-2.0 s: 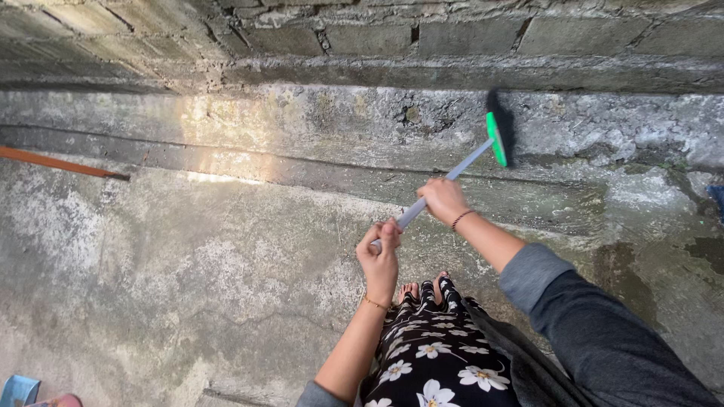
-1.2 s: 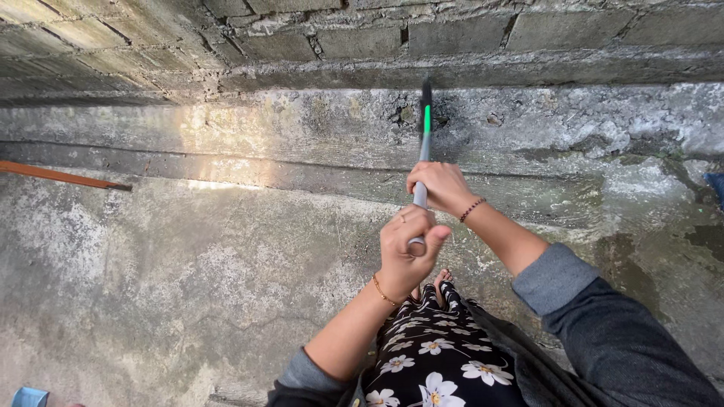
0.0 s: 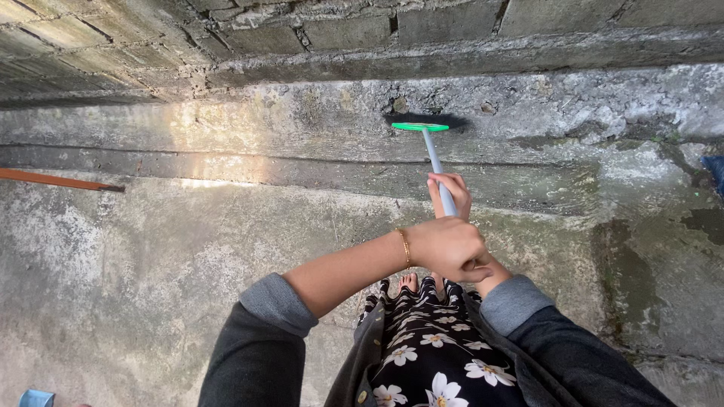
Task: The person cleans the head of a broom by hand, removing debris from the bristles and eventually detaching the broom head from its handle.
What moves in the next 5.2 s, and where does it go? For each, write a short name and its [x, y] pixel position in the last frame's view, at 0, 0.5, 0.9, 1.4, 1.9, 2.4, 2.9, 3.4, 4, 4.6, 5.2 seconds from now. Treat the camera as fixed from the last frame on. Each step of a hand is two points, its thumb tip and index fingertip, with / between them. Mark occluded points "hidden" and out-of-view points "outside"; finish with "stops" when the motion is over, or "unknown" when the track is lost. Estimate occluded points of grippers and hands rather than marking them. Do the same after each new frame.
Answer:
broom with green head, black bristles and grey handle: [434, 161] [405, 195] [451, 172] [423, 215] [501, 190] [518, 210] [462, 204] [397, 223] [381, 235] [297, 276] [309, 284]
left hand: [491, 277]/[467, 271] [465, 290]/[447, 282] [516, 322]/[486, 303] [502, 287]/[486, 277] [551, 312]/[514, 281] [518, 265]/[497, 260] [481, 247]/[468, 252] [469, 258]/[447, 262] [385, 293]/[376, 296] [373, 304]/[354, 308] [360, 320]/[359, 318]
right hand: [430, 184]/[432, 175] [413, 223]/[411, 209] [447, 204]/[448, 198] [440, 233]/[432, 223] [484, 214]/[484, 206] [485, 227]/[484, 223] [443, 222]/[441, 217] [407, 235]/[404, 229] [380, 241]/[386, 241] [335, 265]/[335, 257] [333, 291]/[333, 284]

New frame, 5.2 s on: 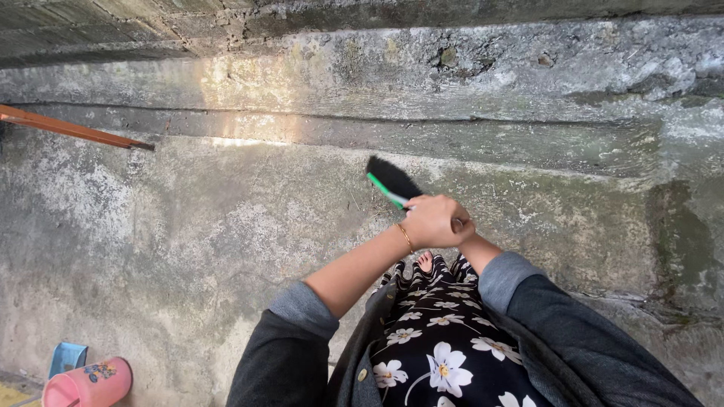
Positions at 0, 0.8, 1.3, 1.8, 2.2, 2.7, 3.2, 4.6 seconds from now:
broom with green head, black bristles and grey handle: [399, 200] [436, 114] [415, 101] [388, 67] [418, 43] [359, 59] [362, 28] outside
left hand: [470, 226]/[464, 228] [480, 146]/[464, 161] [467, 95]/[457, 112] [488, 41]/[477, 63] outside/[429, 15] [413, 59]/[402, 78] outside/[366, 1] outside
right hand: [418, 213]/[414, 208] [432, 151]/[433, 138] [453, 118]/[429, 120] [408, 90]/[406, 79] [421, 75]/[424, 71] [378, 86]/[368, 84] [351, 47]/[348, 55] [353, 54]/[347, 39]

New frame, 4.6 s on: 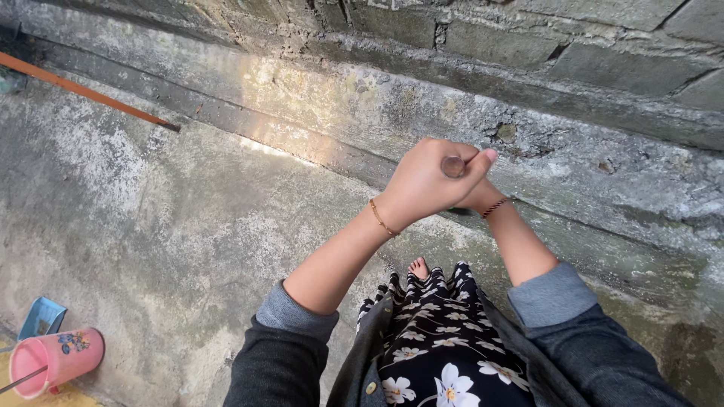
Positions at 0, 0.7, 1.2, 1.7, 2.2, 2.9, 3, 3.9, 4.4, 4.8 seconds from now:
broom with green head, black bristles and grey handle: [452, 166] [401, 188] [433, 178] [457, 180] [470, 190] [428, 200] [427, 197] [419, 213] [459, 224] [392, 206]
left hand: [491, 156]/[464, 178] [470, 218]/[449, 228] [509, 292]/[475, 281] [487, 279]/[465, 275] [576, 340]/[544, 324] [531, 282]/[512, 276] [550, 284]/[525, 276] [521, 275]/[502, 269] [504, 234]/[468, 245] [462, 242]/[444, 246]
right hand: [430, 193]/[426, 173] [407, 200]/[405, 194] [431, 205]/[430, 197] [447, 207]/[444, 198] [467, 216]/[465, 206] [437, 222]/[436, 212] [441, 226]/[439, 217] [430, 232]/[429, 221] [446, 221]/[445, 215] [401, 230]/[396, 218]

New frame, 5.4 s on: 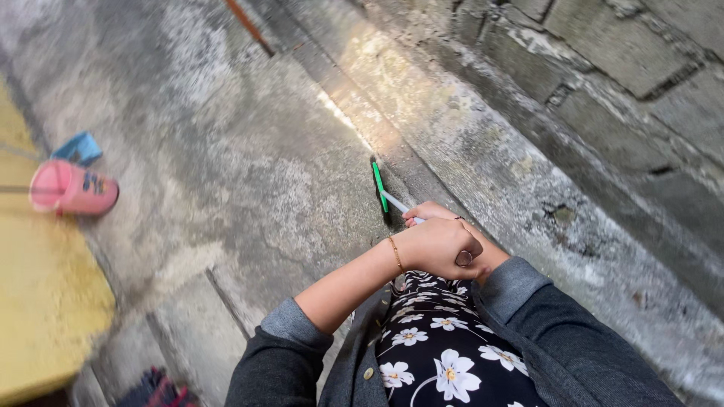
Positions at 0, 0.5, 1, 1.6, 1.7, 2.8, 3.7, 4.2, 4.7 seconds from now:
broom with green head, black bristles and grey handle: [399, 206] [408, 220] [402, 226] [396, 303] [415, 339] [422, 378] [408, 384] outside [356, 355]
left hand: [485, 277]/[461, 265] [383, 224]/[375, 222] [370, 328]/[366, 327] outside outside outside outside outside outside
right hand: [401, 218]/[409, 224] [421, 224]/[423, 226] [413, 227]/[416, 229] [410, 294]/[409, 296] [422, 322]/[423, 327] [426, 360]/[429, 361] [423, 385]/[425, 383] [409, 406]/[413, 404] [352, 350]/[356, 348]

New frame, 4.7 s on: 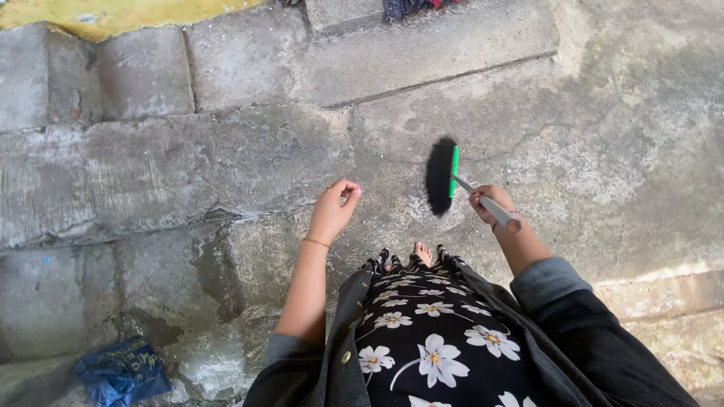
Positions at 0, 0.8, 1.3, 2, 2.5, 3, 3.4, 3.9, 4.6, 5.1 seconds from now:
broom with green head, black bristles and grey handle: [468, 189] [407, 172] [462, 149] [401, 149] [433, 115] [373, 118] [430, 96] [420, 103] [460, 78] [448, 64]
left hand: [359, 191]/[356, 192] [373, 174]/[371, 174] [384, 178]/[382, 179] [369, 143]/[366, 143] [360, 124]/[359, 127] [350, 106]/[349, 108] [343, 103]/[343, 106] [370, 88]/[369, 91] [382, 58]/[380, 61] [400, 42]/[398, 47]
right hand: [476, 188]/[474, 191] [421, 169]/[418, 173] [457, 156]/[459, 157] [409, 145]/[410, 147] [431, 122]/[429, 124] [389, 113]/[387, 118] [439, 92]/[438, 96] [426, 102]/[420, 112] [480, 69]/[479, 73] [453, 63]/[445, 75]

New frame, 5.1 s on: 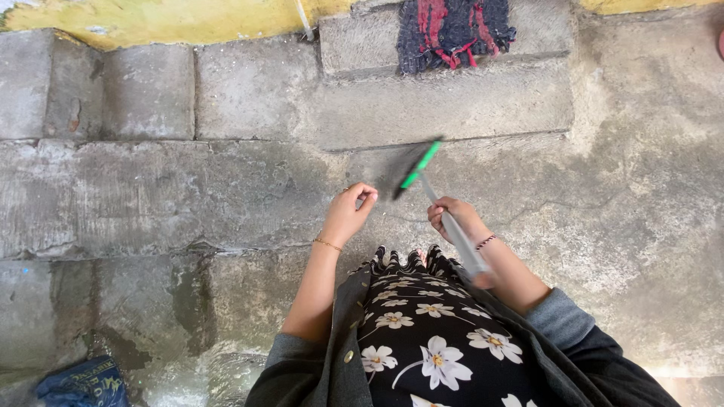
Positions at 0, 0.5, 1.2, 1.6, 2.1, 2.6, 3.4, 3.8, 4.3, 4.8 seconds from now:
broom with green head, black bristles and grey handle: [433, 198] [435, 191] [488, 185] [449, 195] [523, 178] [530, 186] [548, 185] [555, 143] [480, 101] [514, 85]
left hand: [377, 195]/[377, 195] [393, 187]/[391, 186] [413, 191]/[412, 190] [427, 185]/[425, 183] [407, 188]/[406, 188] [461, 171]/[458, 169] [479, 159]/[474, 158] [455, 96]/[453, 97] [455, 93]/[522, 42] [479, 125]/[470, 125]
right hand: [437, 201]/[430, 205] [449, 186]/[440, 192] [489, 193]/[483, 197] [470, 196]/[459, 200] [539, 176]/[535, 180] [546, 190]/[531, 193] [554, 185]/[552, 187] [532, 158]/[536, 157] [501, 112]/[495, 113] [522, 122]/[519, 113]

